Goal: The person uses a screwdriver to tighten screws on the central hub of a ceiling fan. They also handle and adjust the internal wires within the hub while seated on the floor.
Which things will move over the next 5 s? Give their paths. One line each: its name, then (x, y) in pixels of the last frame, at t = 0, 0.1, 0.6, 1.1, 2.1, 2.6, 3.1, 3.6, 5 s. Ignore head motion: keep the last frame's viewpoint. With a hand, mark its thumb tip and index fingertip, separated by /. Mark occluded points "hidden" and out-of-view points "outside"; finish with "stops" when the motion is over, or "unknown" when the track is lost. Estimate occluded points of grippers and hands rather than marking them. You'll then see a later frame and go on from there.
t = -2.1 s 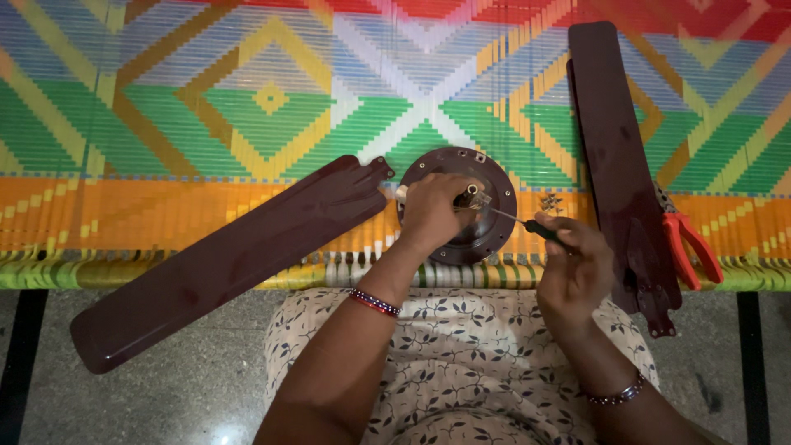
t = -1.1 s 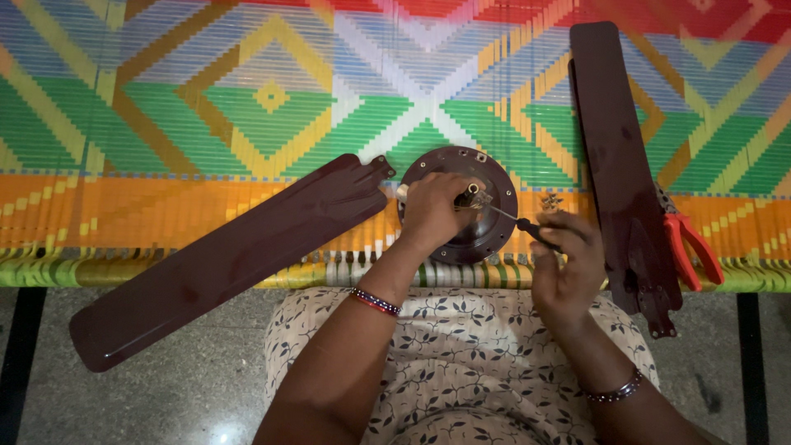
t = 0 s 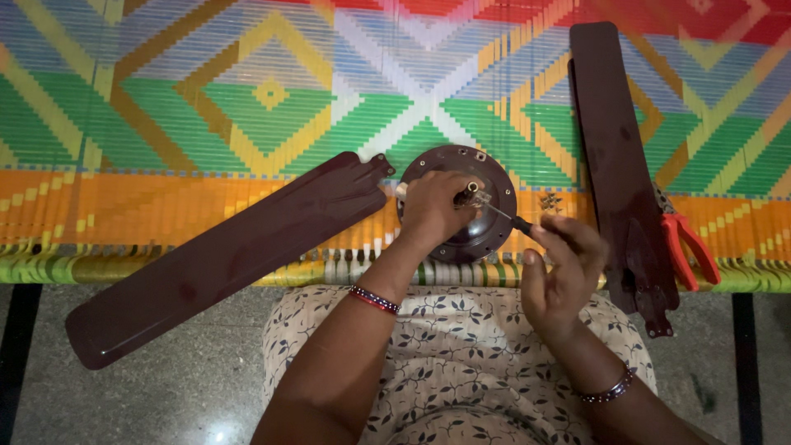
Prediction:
dark-handled screwdriver: (524, 226) (523, 228) (525, 229) (523, 228) (520, 229) (521, 227) (521, 227) (550, 236) (508, 255)
left hand: (479, 214)/(481, 187) (478, 214)/(480, 187) (478, 214)/(478, 187) (478, 215)/(479, 187) (479, 216)/(480, 188) (479, 216)/(479, 188) (479, 216)/(480, 189) (478, 216)/(481, 186) (465, 221)/(466, 213)
right hand: (534, 245)/(533, 233) (535, 242)/(535, 235) (528, 240)/(531, 237) (528, 243)/(530, 236) (530, 236)/(529, 229) (538, 240)/(528, 236) (536, 241)/(529, 242) (582, 231)/(583, 225) (484, 205)/(479, 190)

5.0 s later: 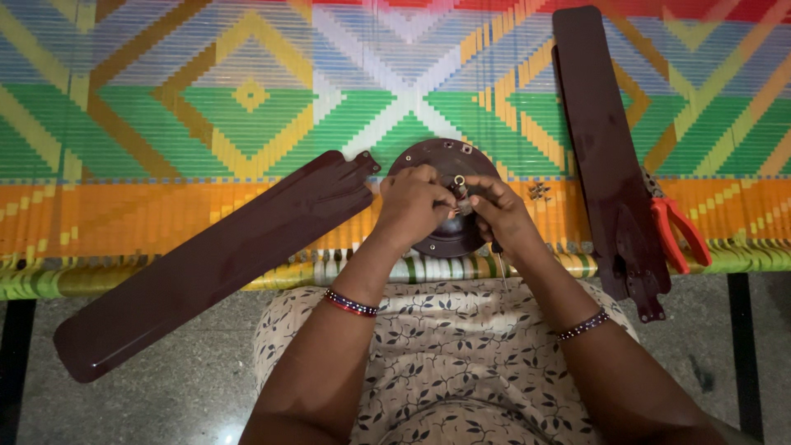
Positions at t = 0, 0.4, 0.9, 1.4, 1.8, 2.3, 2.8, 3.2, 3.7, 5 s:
dark-handled screwdriver: (497, 248) (495, 248) hidden hidden hidden (526, 216) (521, 240) (517, 253) (514, 255) (509, 253)
small metal clamp bracket: (465, 204) (464, 205) (465, 205) (467, 200) (481, 203) (503, 197) (490, 205) (481, 216) stops
white cylindrical capacitor with wires: (382, 185) (383, 184) (385, 182) (385, 183) (392, 188) (402, 195) (396, 191) stops
left hand: (452, 215)/(453, 208) (450, 210)/(453, 208) (451, 207)/(454, 201) (449, 205)/(454, 204) (449, 209)/(453, 204) (409, 165)/(409, 157) (448, 190)/(450, 176) (459, 192)/(462, 179) (476, 218)/(489, 196) (476, 219)/(474, 199)
right hand: (470, 199)/(465, 184) (471, 201)/(464, 186) (453, 222)/(469, 179) (462, 216)/(474, 195) (471, 215)/(488, 194) (495, 210)/(508, 188) (498, 217)/(495, 191) (497, 216)/(482, 198) (493, 218)/(481, 202) (486, 217)/(475, 204)

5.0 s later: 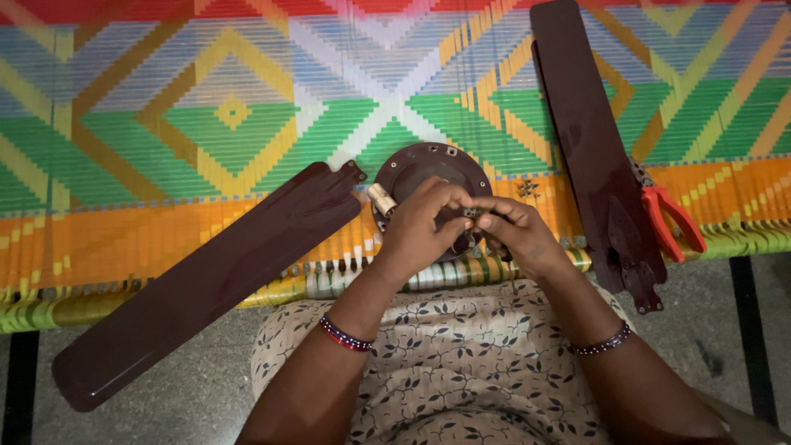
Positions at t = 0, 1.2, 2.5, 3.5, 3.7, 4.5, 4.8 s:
dark-handled screwdriver: (506, 255) (504, 248) (503, 248) (502, 248) (501, 248) (502, 241) (497, 218)
small metal clamp bracket: (470, 219) (469, 214) (467, 214) (466, 214) (466, 212) (465, 208) (458, 203)
left hand: (469, 223)/(466, 203) (467, 219)/(473, 195) (466, 218)/(472, 193) (465, 218)/(473, 196) (463, 216)/(468, 186) (463, 218)/(469, 192) (460, 215)/(459, 185)

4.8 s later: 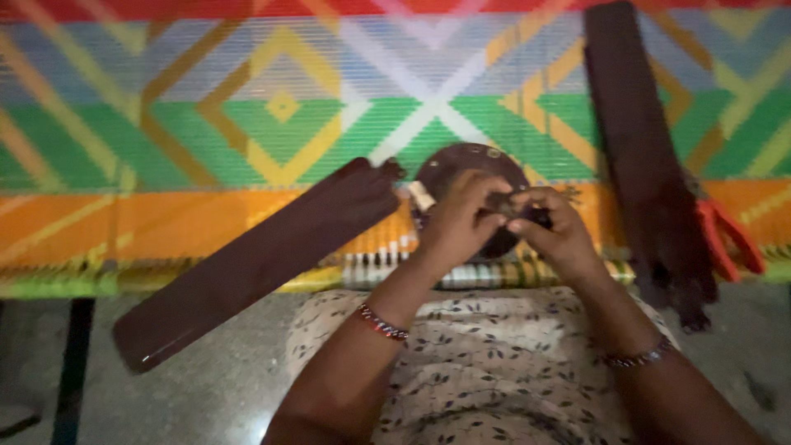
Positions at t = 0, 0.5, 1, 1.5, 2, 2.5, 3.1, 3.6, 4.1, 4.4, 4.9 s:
dark-handled screwdriver: (539, 222) (577, 249) hidden hidden hidden hidden hidden (535, 260) (535, 262) (536, 261) (533, 256)
small metal clamp bracket: (501, 204) (548, 188) (538, 193) (539, 191) (545, 212) (542, 208) (540, 203) (554, 181) stops
white cylindrical capacitor with wires: (420, 195) (434, 199) (445, 197) (441, 189) (442, 207) (442, 207) (442, 207) (442, 207) (450, 188) (448, 187) (442, 189)
left hand: (502, 216)/(504, 186) (442, 159)/(440, 151) (451, 161)/(450, 156) (437, 167)/(438, 160) (522, 338)/(529, 332) (556, 407)/(564, 391) (443, 230)/(453, 226) (428, 209)/(420, 197) (468, 214)/(469, 204) (474, 215)/(475, 204) (425, 205)/(415, 192)
right hand: (512, 224)/(513, 204) (559, 202)/(569, 189) (537, 205)/(553, 196) (533, 204)/(552, 197) (523, 220)/(547, 202) (526, 218)/(547, 192) (542, 217)/(545, 205) (517, 220)/(515, 209) (510, 221)/(509, 212) (510, 219)/(514, 211) (509, 214)/(514, 199)

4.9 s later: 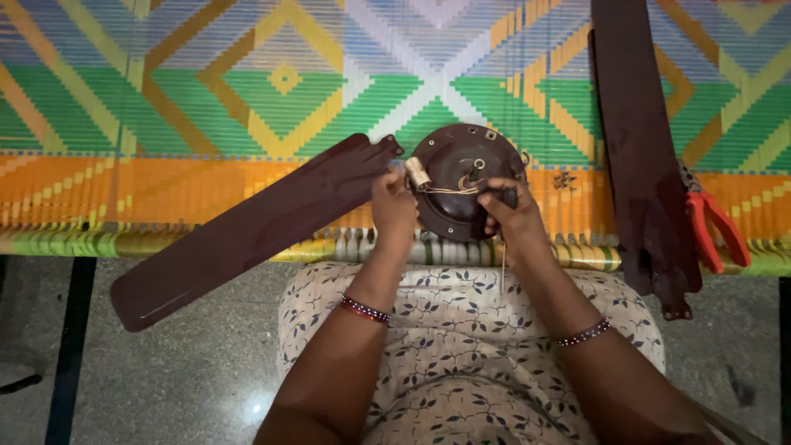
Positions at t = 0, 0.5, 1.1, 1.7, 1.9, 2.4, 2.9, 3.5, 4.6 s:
white cylindrical capacitor with wires: (417, 171) (425, 167) (437, 156) (436, 154) (436, 153) (440, 153) (442, 152) (440, 157) (433, 197)
left hand: (405, 187)/(395, 174) (432, 185)/(416, 158) (442, 182)/(440, 174) (446, 184)/(446, 178) (447, 185)/(447, 178) (449, 189)/(448, 179) (443, 185)/(444, 172) (429, 185)/(441, 144) (434, 177)/(432, 190)
right hand: (482, 198)/(490, 184) (486, 188)/(489, 186) (487, 185)/(493, 178) (490, 188)/(492, 183) (490, 189)/(492, 189) (483, 196)/(491, 196) (491, 191)/(499, 191) (492, 190)/(499, 190) (499, 185)/(502, 187)

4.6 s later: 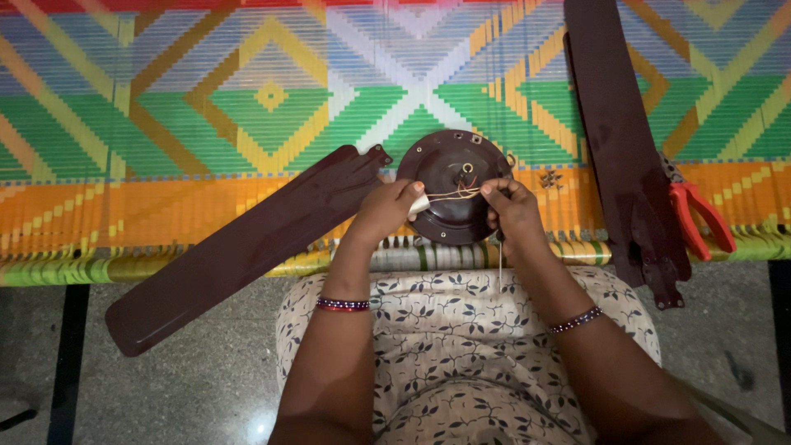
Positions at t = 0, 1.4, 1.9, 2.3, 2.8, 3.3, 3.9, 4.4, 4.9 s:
left hand: (419, 184)/(418, 196) (418, 186)/(422, 188) (418, 177)/(410, 182) (408, 171)/(403, 172) (415, 180)/(410, 172) (442, 198)/(438, 185) (440, 196)/(444, 194) (447, 195)/(442, 188) (450, 188)/(449, 184)

